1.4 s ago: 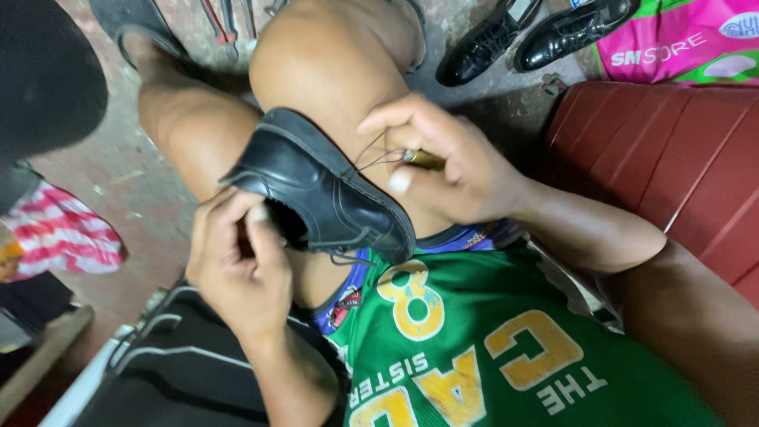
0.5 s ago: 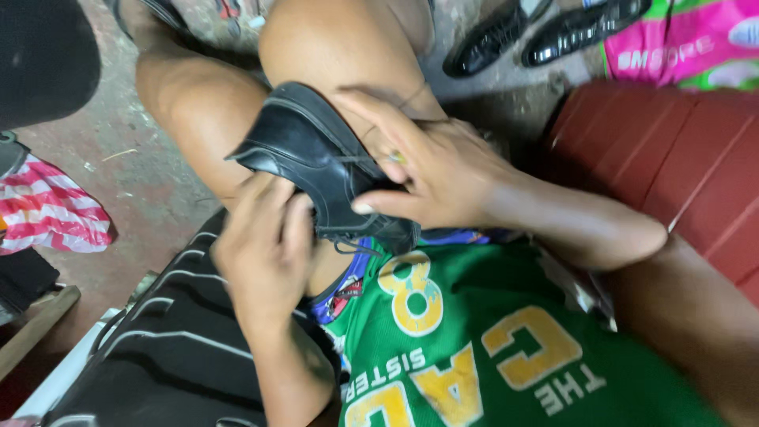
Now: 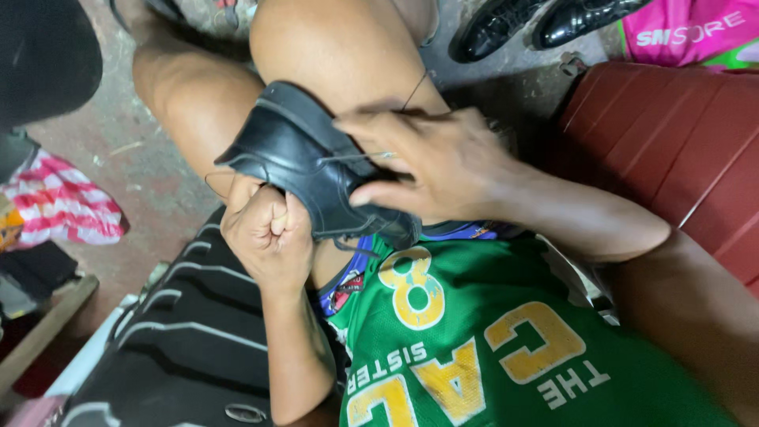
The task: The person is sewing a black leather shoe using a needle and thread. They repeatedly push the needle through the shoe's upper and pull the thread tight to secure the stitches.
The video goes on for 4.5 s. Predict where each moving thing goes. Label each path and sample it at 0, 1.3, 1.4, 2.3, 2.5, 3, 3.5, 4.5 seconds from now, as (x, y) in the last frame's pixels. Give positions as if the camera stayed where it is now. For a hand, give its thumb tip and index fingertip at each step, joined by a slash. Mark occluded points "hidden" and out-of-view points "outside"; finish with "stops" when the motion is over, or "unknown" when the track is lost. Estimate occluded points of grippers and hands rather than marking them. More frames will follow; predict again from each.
black leather shoe: (318, 168) (333, 181) (331, 179) (325, 173) (331, 173) (327, 167) (317, 168) (319, 167)
sewing awl with yellowish handle: (382, 155) (421, 35) (424, 63) (361, 139) (348, 154) hidden hidden hidden
black thread: (414, 91) (381, 126) (388, 125) (400, 99) stops
left hand: (295, 185)/(275, 223) (324, 186)/(305, 186) (320, 176)/(308, 178) (324, 169)/(314, 179) (325, 171)/(309, 197) (321, 171)/(310, 186) (328, 164)/(315, 188) (320, 176)/(312, 182)
right hand: (365, 203)/(351, 123) (438, 74)/(431, 75) (451, 87)/(435, 83) (397, 177)/(353, 140) (402, 158)/(351, 141) (392, 177)/(353, 140) (375, 168)/(356, 133) (354, 164)/(342, 139)

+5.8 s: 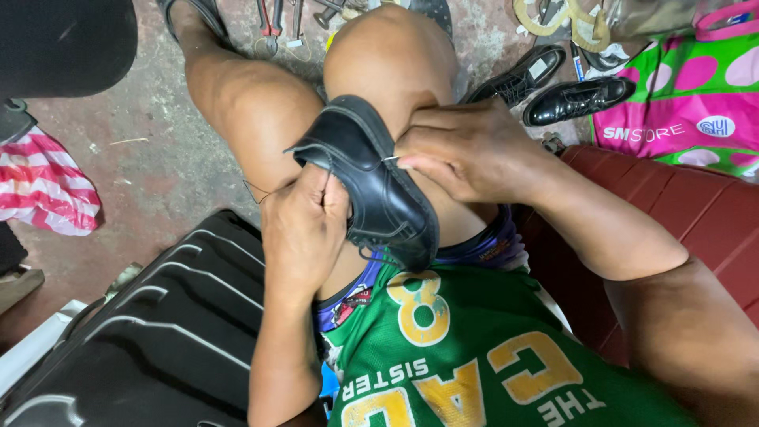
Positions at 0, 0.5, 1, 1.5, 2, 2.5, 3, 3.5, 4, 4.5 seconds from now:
black leather shoe: (368, 184) (367, 174) (364, 173) (360, 141) (381, 169) (394, 191) (388, 179) (365, 167) (357, 168) (370, 175)
sewing awl with yellowish handle: (394, 158) (394, 148) (425, 137) (465, 150) (418, 181) (379, 179) (409, 169) (442, 158) (408, 152) (453, 150)
black thread: (257, 191) (256, 182) (254, 173) (431, 129) (291, 170) (296, 177) (426, 92) (434, 65) (280, 178) (419, 81)
left hand: (338, 174)/(336, 174) (339, 179)/(337, 194) (336, 169)/(332, 168) (411, 174)/(400, 155) (371, 186)/(372, 148) (412, 195)/(386, 86) (420, 187)/(366, 78) (327, 180)/(323, 169) (209, 192)/(206, 217) (345, 183)/(335, 189)
right hand: (403, 169)/(408, 154) (414, 165)/(409, 150) (416, 158)/(472, 130) (432, 169)/(458, 146) (426, 190)/(437, 175) (404, 185)/(407, 173) (519, 139)/(508, 103) (411, 198)/(400, 130) (372, 196)/(371, 125) (427, 207)/(417, 95)

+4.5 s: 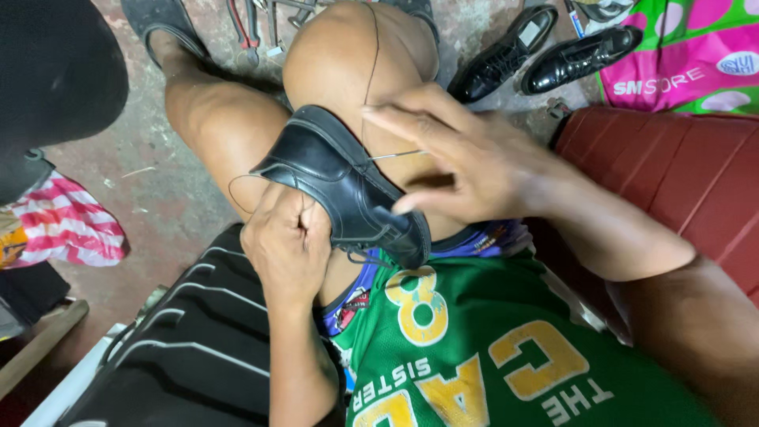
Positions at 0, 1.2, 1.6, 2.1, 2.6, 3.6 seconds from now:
sewing awl with yellowish handle: (415, 152) (493, 79) (425, 168) (348, 150) (352, 139) (407, 122)
black thread: (369, 89) (352, 85) (397, 119) (395, 111) stops
left hand: (319, 200)/(309, 209) (194, 245)/(204, 242) (273, 215)/(268, 204) (323, 182)/(321, 179) (325, 177)/(323, 200) (327, 190)/(327, 184)
right hand: (400, 213)/(368, 104) (490, 36)/(491, 33) (418, 166)/(388, 149) (392, 180)/(353, 149) (391, 177)/(354, 145) (390, 146)/(369, 145)

